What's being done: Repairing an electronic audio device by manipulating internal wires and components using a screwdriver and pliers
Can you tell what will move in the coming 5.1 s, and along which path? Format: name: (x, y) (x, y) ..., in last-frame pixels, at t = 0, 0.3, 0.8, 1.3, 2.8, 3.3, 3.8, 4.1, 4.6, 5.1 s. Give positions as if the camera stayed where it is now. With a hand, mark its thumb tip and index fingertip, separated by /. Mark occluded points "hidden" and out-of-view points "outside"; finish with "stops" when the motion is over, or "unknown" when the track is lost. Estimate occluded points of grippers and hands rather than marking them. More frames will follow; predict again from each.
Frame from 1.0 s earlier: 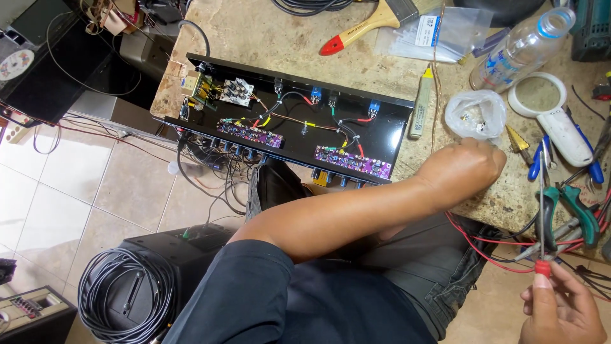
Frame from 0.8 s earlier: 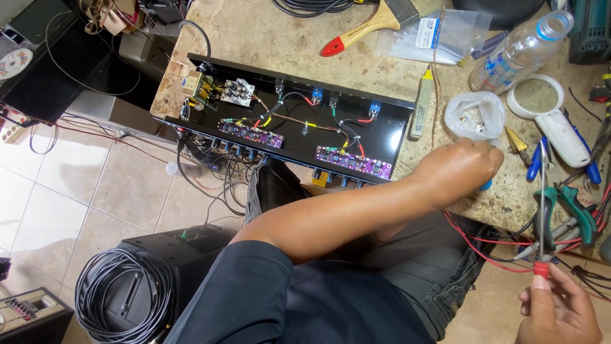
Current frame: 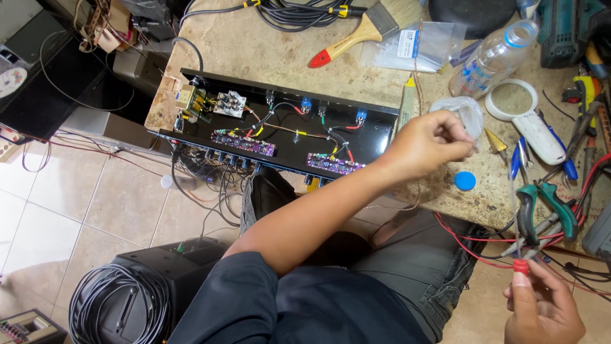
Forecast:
red-handled long screwdriver: (519, 258) (495, 254) (475, 247) (464, 245) (404, 207) (404, 209) (421, 251) (378, 233) (243, 91) (217, 79)
open black audio device chassis with blue front panel: (282, 129) (282, 129) (282, 129) (282, 129) (277, 137) (280, 138) (284, 123) outside (70, 4) (70, 1)
small silver screw: (475, 149) (449, 135) (433, 151) (415, 162) hidden hidden hidden hidden hidden hidden
left hand: (472, 150)/(462, 143) (441, 133)/(424, 124) (428, 148)/(413, 133) (411, 155)/(400, 141) (262, 153)/(270, 154) (262, 174)/(269, 156) (267, 161)/(263, 141) (192, 104)/(180, 64) (78, 28)/(68, 37) (81, 37)/(68, 45)
right hand: (519, 270)/(528, 260) (496, 266)/(506, 252) (478, 262)/(486, 246) (467, 260)/(476, 246) (402, 220)/(405, 209) (401, 222)/(404, 212) (420, 265)/(421, 245) (382, 249)/(380, 220) (251, 101)/(249, 83) (228, 89)/(222, 71)

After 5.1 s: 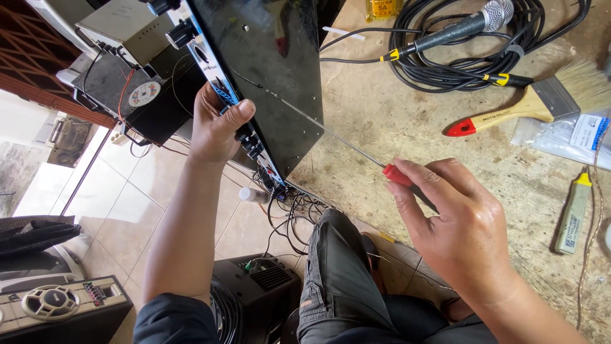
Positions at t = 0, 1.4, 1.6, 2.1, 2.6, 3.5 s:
red-handled long screwdriver: (386, 168) (385, 170) (400, 174) (486, 310) outside (600, 287)
open black audio device chassis with blue front panel: (263, 76) (263, 79) (260, 78) (322, 72) (439, 189) (384, 181)
left hand: (254, 102)/(237, 105) (256, 105)/(238, 106) (253, 105)/(242, 100) (324, 150)/(313, 130) (400, 226)/(407, 214) (366, 218)/(374, 204)
right hand: (396, 181)/(395, 162) (396, 182)/(394, 163) (409, 186)/(409, 168) (486, 321)/(497, 299) outside (594, 303)/outside

